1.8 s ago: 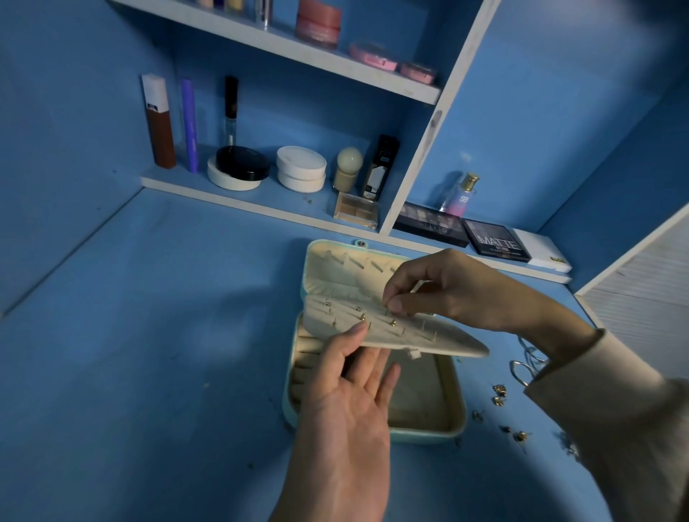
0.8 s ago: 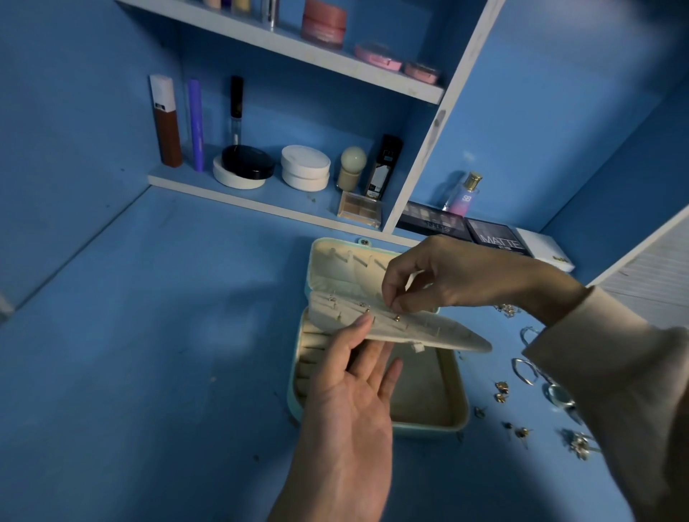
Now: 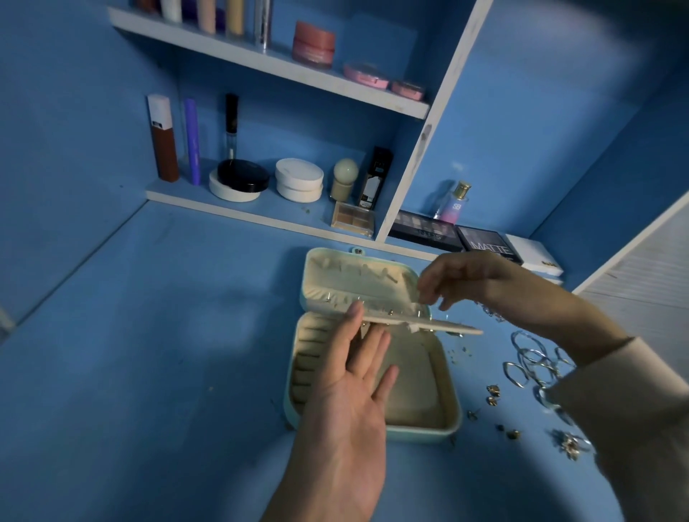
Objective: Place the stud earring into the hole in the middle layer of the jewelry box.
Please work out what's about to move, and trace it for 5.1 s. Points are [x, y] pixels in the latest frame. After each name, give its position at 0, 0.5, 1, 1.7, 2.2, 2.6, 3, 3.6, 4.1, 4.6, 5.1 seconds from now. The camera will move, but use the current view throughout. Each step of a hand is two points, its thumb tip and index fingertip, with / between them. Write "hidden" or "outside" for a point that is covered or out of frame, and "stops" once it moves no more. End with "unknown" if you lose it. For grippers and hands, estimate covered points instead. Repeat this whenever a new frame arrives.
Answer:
cream earring holder panel of the jewelry box: [388, 319] [385, 275] [378, 267] [373, 264] stops
small gold stud earring: [514, 434] [514, 434] [514, 434] [514, 434] [514, 434] [500, 404] stops
left hand: [359, 316]/[361, 301] [372, 288]/[379, 276] [326, 280]/[322, 252] [327, 286]/[324, 262] stops
right hand: [440, 298]/[419, 295] [447, 297]/[437, 292] [441, 289]/[428, 277] [511, 408]/[496, 413] [513, 434]/[508, 430] [504, 405]/[498, 402] [505, 399]/[499, 394] [501, 385]/[499, 386] [515, 378]/[496, 372] [501, 389]/[490, 383] [509, 380]/[504, 383]

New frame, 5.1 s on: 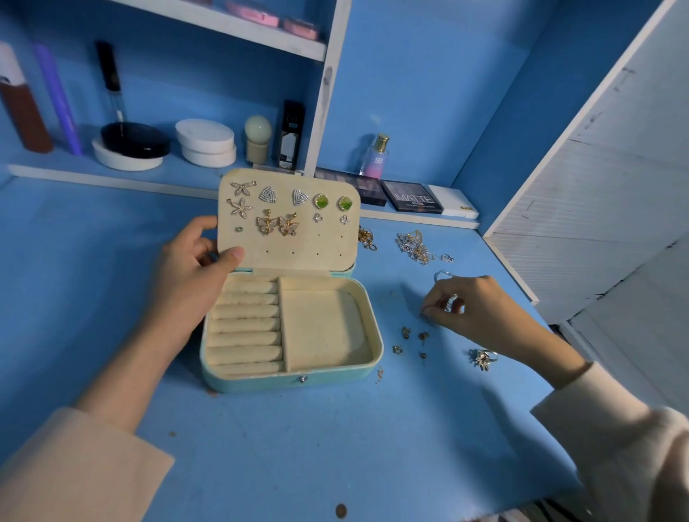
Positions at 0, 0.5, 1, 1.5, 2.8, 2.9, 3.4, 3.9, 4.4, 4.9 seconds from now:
small gold stud earring: [423, 313] [418, 298] [355, 256] [316, 232] [317, 236] stops
right hand: [429, 313]/[424, 316] [422, 304]/[415, 296] [352, 264]/[358, 255] [326, 245]/[315, 224] [323, 236]/[323, 237] [321, 233]/[325, 239] [383, 259]/[377, 260] [405, 296]/[402, 295] [404, 297]/[401, 297] [412, 298]/[404, 294]

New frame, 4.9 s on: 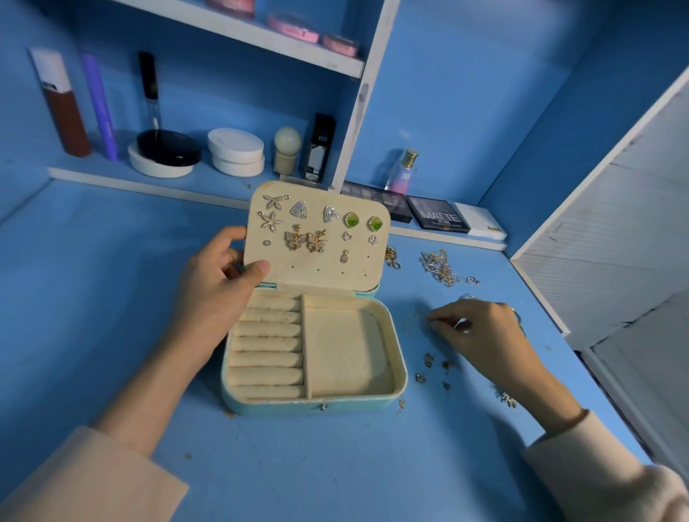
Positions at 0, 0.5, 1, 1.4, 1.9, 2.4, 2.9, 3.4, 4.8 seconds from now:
cream earring holder panel of the jewelry box: [315, 237] [316, 236] [319, 238] [324, 239] [332, 261] [324, 305] [323, 311] [323, 311] [325, 305]
left hand: [271, 262]/[269, 237] [271, 262]/[270, 239] [256, 257]/[248, 219] [357, 279]/[365, 260] [366, 294]/[357, 274] [351, 305]/[348, 280] [347, 329]/[346, 291] [346, 327]/[344, 288] [341, 301]/[345, 280]
right hand: [437, 322]/[428, 318] [428, 300]/[426, 305] [376, 189]/[367, 195] [386, 205]/[385, 210] [412, 250]/[404, 254] [403, 270]/[400, 276] [352, 288]/[346, 291] [349, 296]/[344, 298] [406, 307]/[385, 298]

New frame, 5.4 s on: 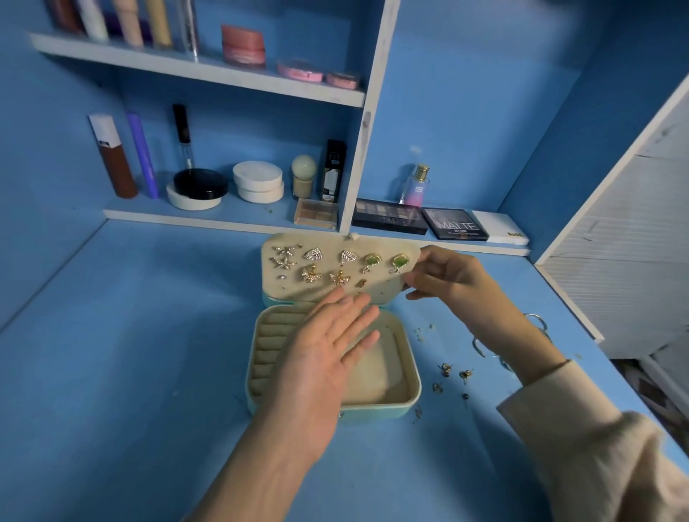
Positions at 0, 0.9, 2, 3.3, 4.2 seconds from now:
cream earring holder panel of the jewelry box: [339, 269] [333, 257] stops
left hand: [352, 301]/[355, 279] [333, 295]/[344, 241] [317, 292]/[305, 246] [277, 275]/[278, 236] [277, 273]/[273, 230]
right hand: [406, 276]/[398, 271] [394, 258]/[386, 251] [394, 259]/[384, 251] [415, 277]/[395, 256] [471, 378]/[461, 374]

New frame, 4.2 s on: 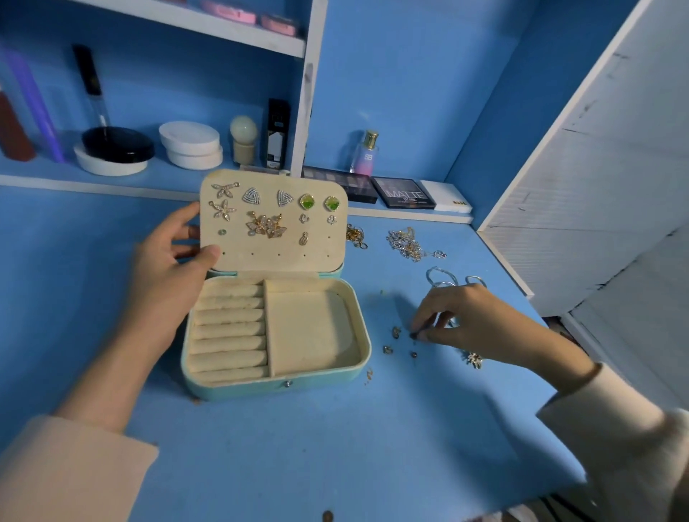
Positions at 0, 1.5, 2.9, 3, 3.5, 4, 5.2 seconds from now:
small gold stud earring: [415, 336] [405, 306] [333, 241] stops
right hand: [419, 337]/[410, 334] [411, 314]/[400, 305] [343, 236]/[339, 237] [359, 241]/[355, 242] [390, 289]/[385, 289] [375, 296]/[373, 295] [385, 292]/[378, 293]

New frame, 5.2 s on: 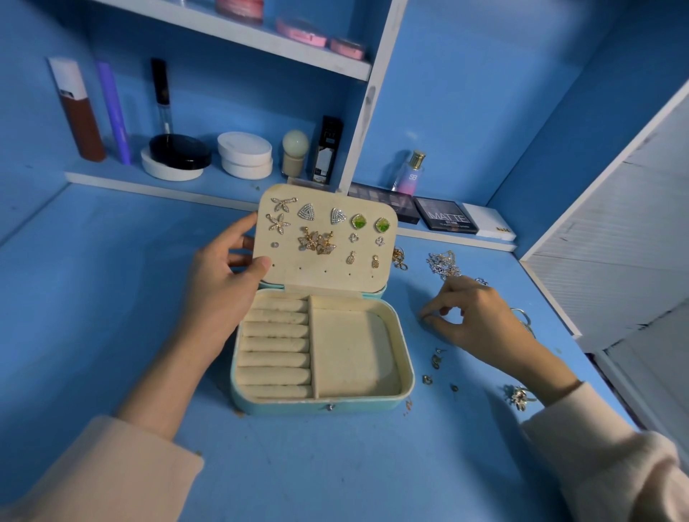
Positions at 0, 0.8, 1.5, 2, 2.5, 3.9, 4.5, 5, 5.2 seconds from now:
cream earring holder panel of the jewelry box: [324, 238] [327, 239] [338, 258] [334, 299] [333, 308] [330, 310] [330, 307] [337, 268] [334, 254]
left hand: [267, 256]/[269, 208] [268, 260]/[271, 211] [401, 297]/[396, 273] [399, 314]/[393, 291] [393, 330]/[393, 296] [396, 332]/[391, 303] [401, 340]/[387, 303] [406, 315]/[398, 275] [392, 314]/[376, 283]
right hand: [425, 318]/[418, 318] [391, 205]/[383, 207] [419, 247]/[420, 251] [409, 264]/[409, 267] [388, 289]/[384, 291] [389, 293]/[380, 299] [388, 295]/[377, 299] [404, 278]/[405, 272] [402, 266]/[404, 261]

